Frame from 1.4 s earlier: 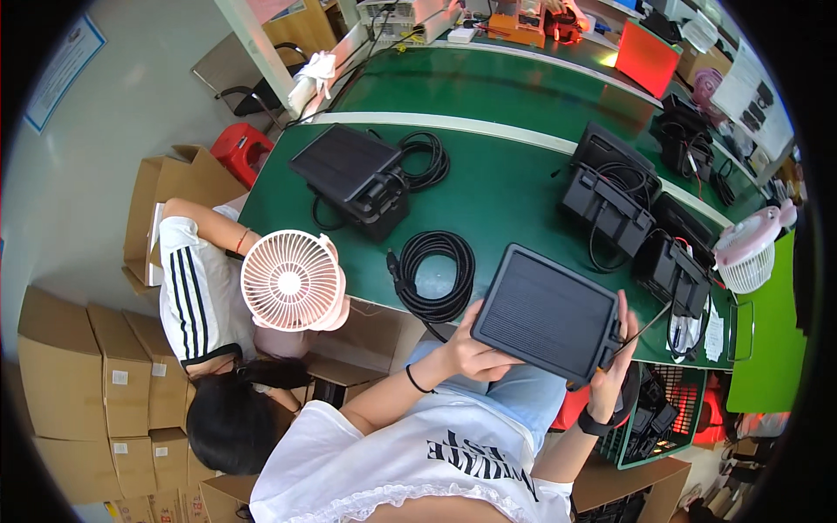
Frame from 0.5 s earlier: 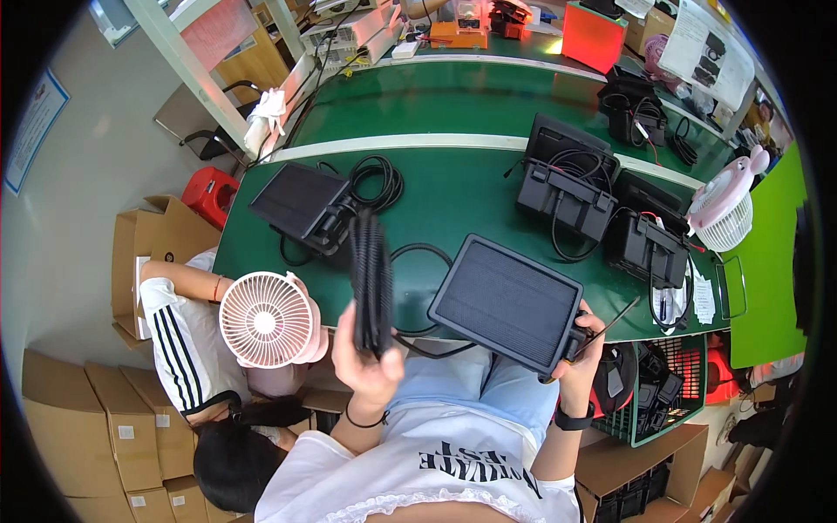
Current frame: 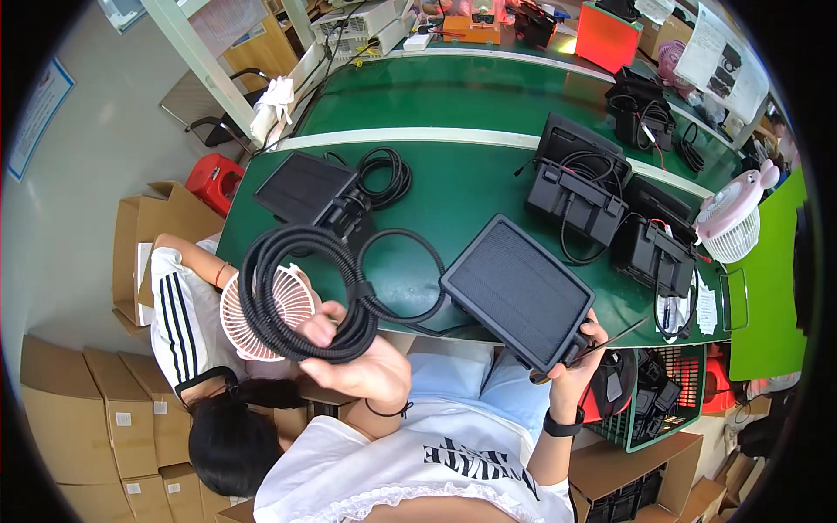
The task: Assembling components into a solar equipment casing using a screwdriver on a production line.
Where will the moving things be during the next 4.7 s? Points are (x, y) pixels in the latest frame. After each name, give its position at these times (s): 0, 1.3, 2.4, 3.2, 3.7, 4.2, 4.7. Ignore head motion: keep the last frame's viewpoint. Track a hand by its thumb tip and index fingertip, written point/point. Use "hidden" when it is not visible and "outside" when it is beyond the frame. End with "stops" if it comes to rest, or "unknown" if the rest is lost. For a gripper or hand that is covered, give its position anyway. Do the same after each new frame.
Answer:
black solar casing with panel lid: (519, 293) (465, 234) (352, 201) stops
coiled black cable: (307, 293) (482, 217) (347, 171) stops
black solar casing with panel lid: (314, 199) (288, 190) (226, 175) stops
black solar casing with panel lid: (641, 110) (641, 110) (641, 110) (641, 110) (641, 110) (548, 64) (542, 96)
long screwdriver with orange handle: (588, 350) (537, 280) (471, 247) (526, 258) (510, 263) (510, 263) (529, 272)
left hand: (298, 367)/(314, 329) (340, 206)/(342, 178) (387, 226)/(396, 218) (422, 241)/(412, 221) (513, 134)/(509, 107) (497, 122)/(480, 108) (477, 172)/(462, 159)
right hand: (546, 377)/(584, 324) (486, 293)/(536, 243) (446, 226)/(450, 209) (515, 240)/(501, 234) (502, 242)/(490, 248) (498, 243)/(486, 249) (526, 258)/(505, 250)

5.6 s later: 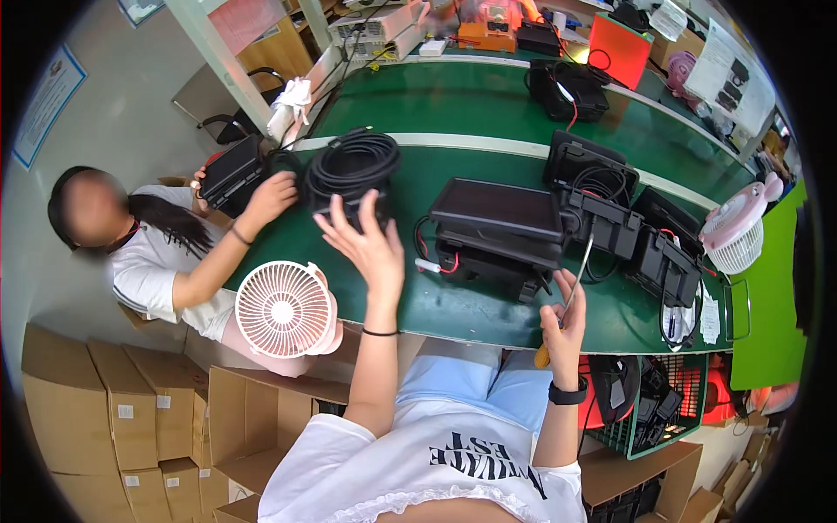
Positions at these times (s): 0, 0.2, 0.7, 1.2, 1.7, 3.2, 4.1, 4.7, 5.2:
black solar casing with panel lid: (351, 194) (333, 183) stops
coiled black cable: (352, 162) (333, 152) stops
black solar casing with panel lid: (494, 238) (497, 240) (508, 245) (489, 267) (491, 272) (492, 277) (504, 277) (504, 279) (492, 278)
coiled black cable: hidden hidden hidden (491, 297) (494, 291) (391, 223) stops
long screwdriver with orange handle: (561, 314) (555, 309) (558, 312) (554, 336) (553, 341) (557, 350) (565, 330) (572, 327) (571, 334)
left hand: (387, 222)/(371, 191) (352, 213)/(333, 184) (445, 262)/(441, 213) (445, 230)/(425, 194) (463, 298)/(445, 269) (418, 350)/(443, 348) (450, 331)/(452, 315) (442, 352)/(461, 350) (438, 292)/(453, 250)
right hand: (541, 307)/(567, 270) (535, 301)/(554, 272) (544, 301)/(558, 279) (535, 324)/(552, 302) (533, 331)/(551, 309) (536, 338)/(554, 321) (547, 317)/(555, 304) (553, 307)/(563, 302) (547, 314)/(560, 319)

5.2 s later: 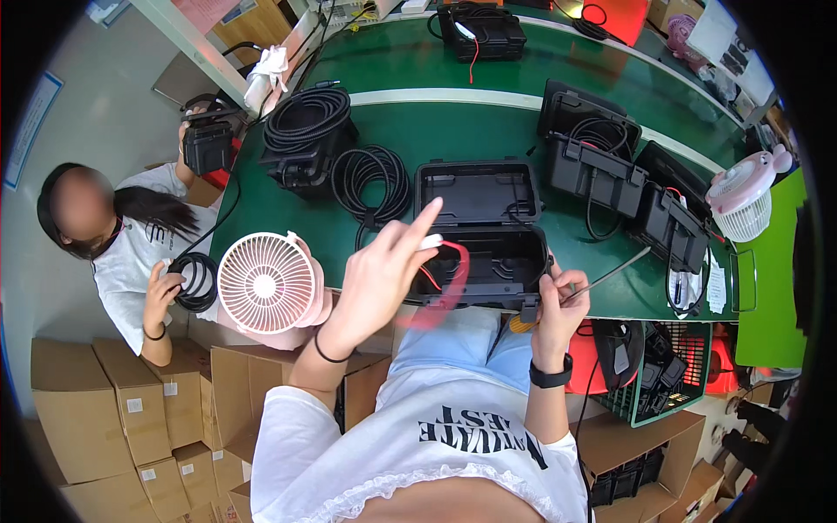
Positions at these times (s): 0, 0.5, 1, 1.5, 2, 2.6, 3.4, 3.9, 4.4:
black solar casing with panel lid: (480, 238) (478, 243) (478, 245) (483, 262) (487, 263) (507, 258) (508, 250) (510, 239) (508, 233)
long screwdriver with orange handle: (572, 297) (558, 327) (531, 330) (576, 217) (607, 242) (611, 234) (631, 285) (611, 298) (593, 305)
left hand: (425, 255)/(438, 208) (469, 304)/(491, 272) (487, 331)/(520, 282) (459, 321)/(508, 295) (463, 329)/(504, 297) unknown
right hand: (545, 275)/(560, 280) (536, 302)/(539, 282) (537, 301)/(532, 288) (544, 202)/(549, 175) (566, 221)/(569, 191) (604, 201)/(587, 180) (600, 259)/(593, 238) (580, 277)/(582, 258) (549, 290)/(566, 261)

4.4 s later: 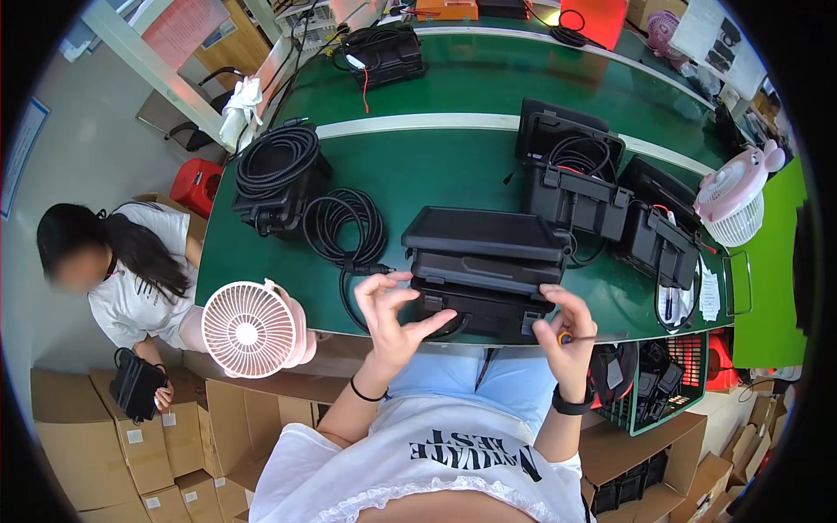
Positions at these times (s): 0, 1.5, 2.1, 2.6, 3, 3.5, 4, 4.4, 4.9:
black solar casing with panel lid: (485, 271) (476, 271) (480, 272) (483, 274) (481, 273) (479, 272) (462, 297) (462, 293) (468, 282)
black solar casing with panel lid: (383, 54) (371, 58) (434, 117) (443, 152) stops
coiled black cable: hidden (362, 48) (424, 87) (439, 127) stops
long screwdriver with orange handle: (575, 339) (529, 358) (535, 338) (542, 338) (542, 341) (556, 353) (559, 337) (531, 367) (519, 358)
left hand: (453, 311)/(414, 289) (375, 78)/(361, 84) (424, 132)/(404, 131) (422, 300)/(413, 288) (430, 296)/(427, 281) (429, 293)/(401, 231) (411, 305)/(386, 259) (414, 287)/(388, 244) (424, 276)/(397, 228)
right hand: (530, 325)/(547, 295) (500, 336)/(515, 323) (512, 318)/(522, 305) (518, 315)/(526, 301) (518, 316)/(526, 303) (524, 325)/(550, 317) (513, 323)/(526, 303) (496, 335)/(522, 309) (486, 341)/(505, 309)

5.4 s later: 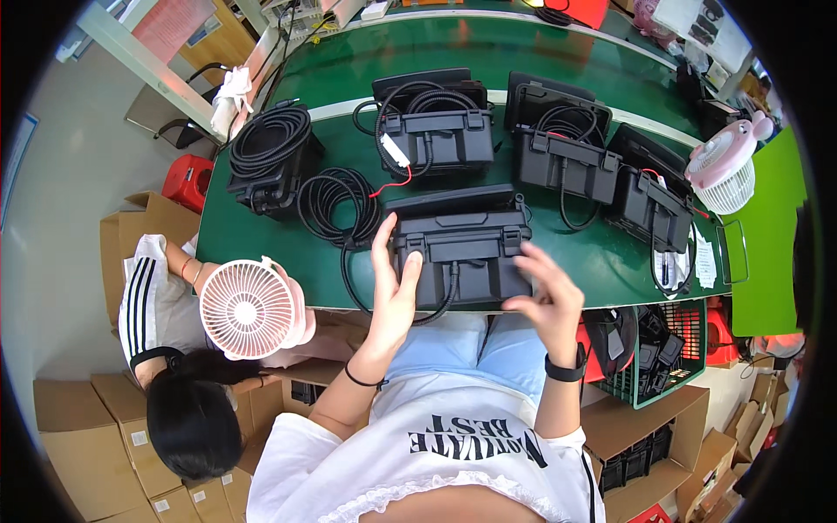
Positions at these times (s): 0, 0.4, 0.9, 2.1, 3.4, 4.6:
black solar casing with panel lid: (460, 247) (463, 248) (474, 237) (476, 234) (468, 260) (492, 273)
long screwdriver with orange handle: (555, 284) (576, 258) (502, 347) (486, 348) (530, 367) (607, 296)
left hand: (419, 255)/(391, 213) (481, 258)/(499, 213) (475, 240)/(481, 211) (454, 209)/(458, 200) (417, 236)/(426, 225) (393, 250)/(369, 218)
right hand: (510, 295)/(529, 259) (554, 266)/(562, 253) (498, 371)/(493, 340) (499, 355)/(466, 337) (525, 394)/(504, 377) (568, 292)/(582, 300)

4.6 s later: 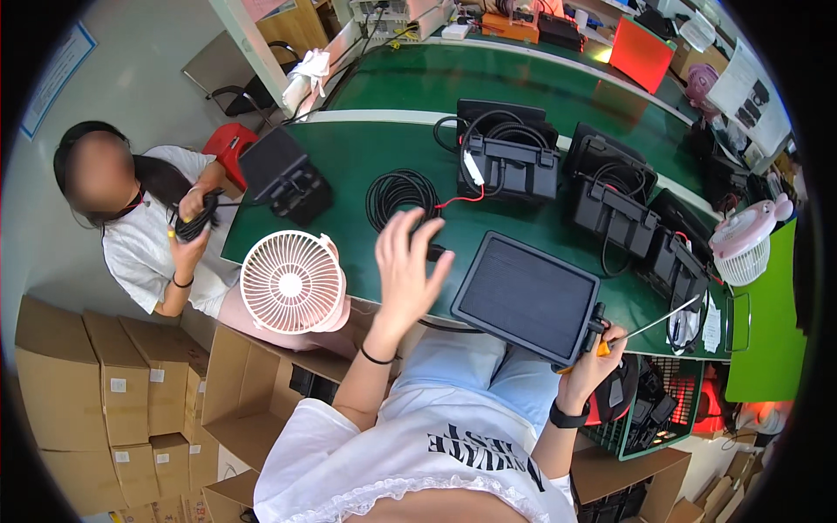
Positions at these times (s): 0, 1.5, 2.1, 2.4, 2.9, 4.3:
black solar casing with panel lid: (527, 298) (484, 246) (412, 169) (358, 129) stops
coiled black cable: (402, 201) (487, 202) (386, 131) (325, 97) stops
black solar casing with panel lid: (507, 154) (507, 154) (507, 154) (507, 154) (505, 144) (508, 245)
coiled black cable: (506, 131) (506, 131) (506, 131) (506, 131) (505, 117) (505, 255)
long screwdriver with orange handle: (625, 336) (583, 301) (585, 288) (596, 301) (595, 297) (579, 306)
left hand: (446, 258)/(431, 223) (499, 312)/(501, 277) (435, 214)/(400, 163) (373, 154)/(331, 125) (493, 151)/(495, 124) (488, 285)/(475, 245)
right hand: (591, 327)/(603, 336) (540, 297)/(556, 300) (562, 287)/(563, 282) (583, 292)/(586, 287) (579, 290)/(581, 286) (562, 305)/(561, 293)

